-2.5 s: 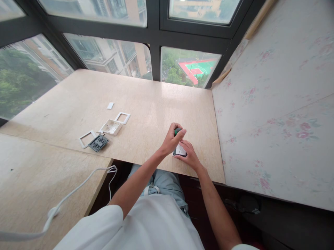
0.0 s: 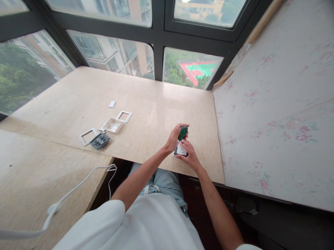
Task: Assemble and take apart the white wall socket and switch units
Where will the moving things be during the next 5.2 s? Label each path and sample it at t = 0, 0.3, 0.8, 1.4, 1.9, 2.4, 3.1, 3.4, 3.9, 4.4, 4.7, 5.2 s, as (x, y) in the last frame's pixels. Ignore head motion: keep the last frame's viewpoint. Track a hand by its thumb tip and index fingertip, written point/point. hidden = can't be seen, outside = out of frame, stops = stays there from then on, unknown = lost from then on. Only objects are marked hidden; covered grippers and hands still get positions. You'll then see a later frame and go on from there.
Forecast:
green-handled screwdriver: (181, 136) (182, 134) (182, 135) (181, 134) (182, 136) (183, 137) (182, 135) (182, 137) (181, 134) (183, 138) (183, 138) (176, 130)
left hand: (180, 126)/(188, 127) (188, 132)/(185, 130) (189, 135)/(183, 130) (189, 133)/(183, 130) (179, 125)/(188, 130) (182, 128)/(189, 135) (189, 136)/(186, 131) (182, 133)/(187, 128) (186, 132)/(182, 130) (182, 126)/(189, 138) (181, 122)/(188, 137) (170, 116)/(181, 126)

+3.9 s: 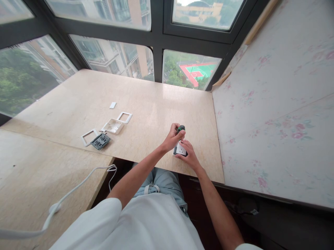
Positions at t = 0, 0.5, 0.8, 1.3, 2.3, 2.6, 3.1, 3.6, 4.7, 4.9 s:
green-handled screwdriver: (180, 133) (182, 137) (181, 137) (175, 130) (200, 142) (202, 143) (200, 143) (201, 143) (207, 143) (205, 142)
left hand: (184, 131)/(181, 129) (181, 125)/(188, 137) (180, 122)/(187, 136) (168, 115)/(180, 125) (190, 150)/(190, 131) (183, 159)/(183, 139) (183, 158)/(184, 142) stops
right hand: (176, 156)/(178, 142) (176, 155)/(177, 144) (176, 155)/(177, 143) (175, 156)/(177, 142) (198, 144)/(201, 136) (200, 145)/(202, 139) (198, 145)/(199, 140) (199, 145)/(201, 141) (207, 143)/(210, 141) (202, 143)/(213, 133)

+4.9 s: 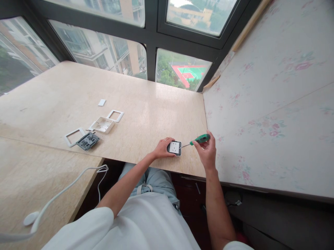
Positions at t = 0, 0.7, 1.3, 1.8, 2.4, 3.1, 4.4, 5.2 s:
green-handled screwdriver: (197, 141) (186, 141) (191, 139) (186, 140) (188, 145) (189, 142) stops
left hand: (176, 157)/(176, 142) (176, 157)/(176, 141) (176, 157)/(176, 142) (176, 156)/(176, 141) (175, 156)/(175, 141) (176, 156)/(175, 141) (180, 157)/(180, 143) (173, 157)/(172, 136)
right hand: (194, 142)/(204, 132) (191, 140)/(186, 134) (196, 137)/(194, 131) (181, 139)/(189, 139) (191, 142)/(186, 138) (189, 141)/(190, 140) (186, 142)/(186, 138) (185, 140)/(188, 138)

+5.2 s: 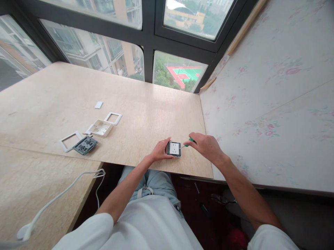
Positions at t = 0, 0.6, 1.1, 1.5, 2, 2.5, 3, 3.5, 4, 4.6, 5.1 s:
right hand: (186, 141)/(188, 139) (185, 139)/(190, 136) (189, 145)/(186, 141) (190, 146)/(186, 134) (186, 140)/(190, 135) (185, 138)/(194, 140) (188, 140)/(184, 137) (190, 146)/(184, 137) (188, 144)/(184, 134) (191, 143)/(187, 134) (189, 139)/(187, 131)

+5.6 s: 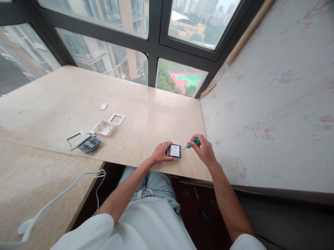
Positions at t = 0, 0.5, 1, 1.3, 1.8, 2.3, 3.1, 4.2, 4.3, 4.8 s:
green-handled screwdriver: (192, 144) (189, 143) (190, 144) (190, 144) (188, 144) (188, 146) (190, 143) (185, 158) (185, 159) (185, 165)
right hand: (189, 142)/(191, 138) (192, 143)/(187, 136) (189, 143)/(190, 137) (192, 144)/(187, 134) (183, 142)/(191, 143) (187, 149)/(184, 143) (187, 141)/(191, 138) (180, 149)/(181, 147) (179, 152)/(180, 148) (175, 160)/(175, 145)

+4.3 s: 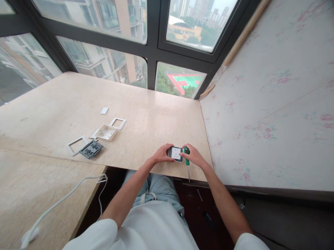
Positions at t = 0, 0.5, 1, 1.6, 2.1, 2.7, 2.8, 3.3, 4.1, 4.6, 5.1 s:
green-handled screwdriver: (187, 161) (187, 167) (187, 165) (187, 165) (193, 153) (191, 150) stops
white square cover frame: (78, 146) (78, 146) (78, 146) (78, 146) (78, 146) (78, 146) (78, 146) (78, 148) (69, 145) (147, 153) (176, 153)
left hand: (175, 161)/(175, 147) (175, 163)/(174, 145) (174, 163)/(173, 144) (173, 164)/(170, 146) (151, 161)/(152, 154) (74, 148)/(62, 140) (75, 156)/(67, 142) (77, 156)/(70, 142) (69, 155)/(53, 141) (142, 164)/(143, 144) (171, 160)/(175, 145)
right hand: (181, 154)/(182, 150) (178, 162)/(177, 147) (178, 161)/(176, 149) (178, 159)/(177, 149) (186, 143)/(189, 139) (188, 143)/(191, 139) (188, 144)/(192, 140) (190, 150)/(195, 146) (191, 149)/(195, 146) (193, 149)/(195, 146) (182, 160)/(186, 146)

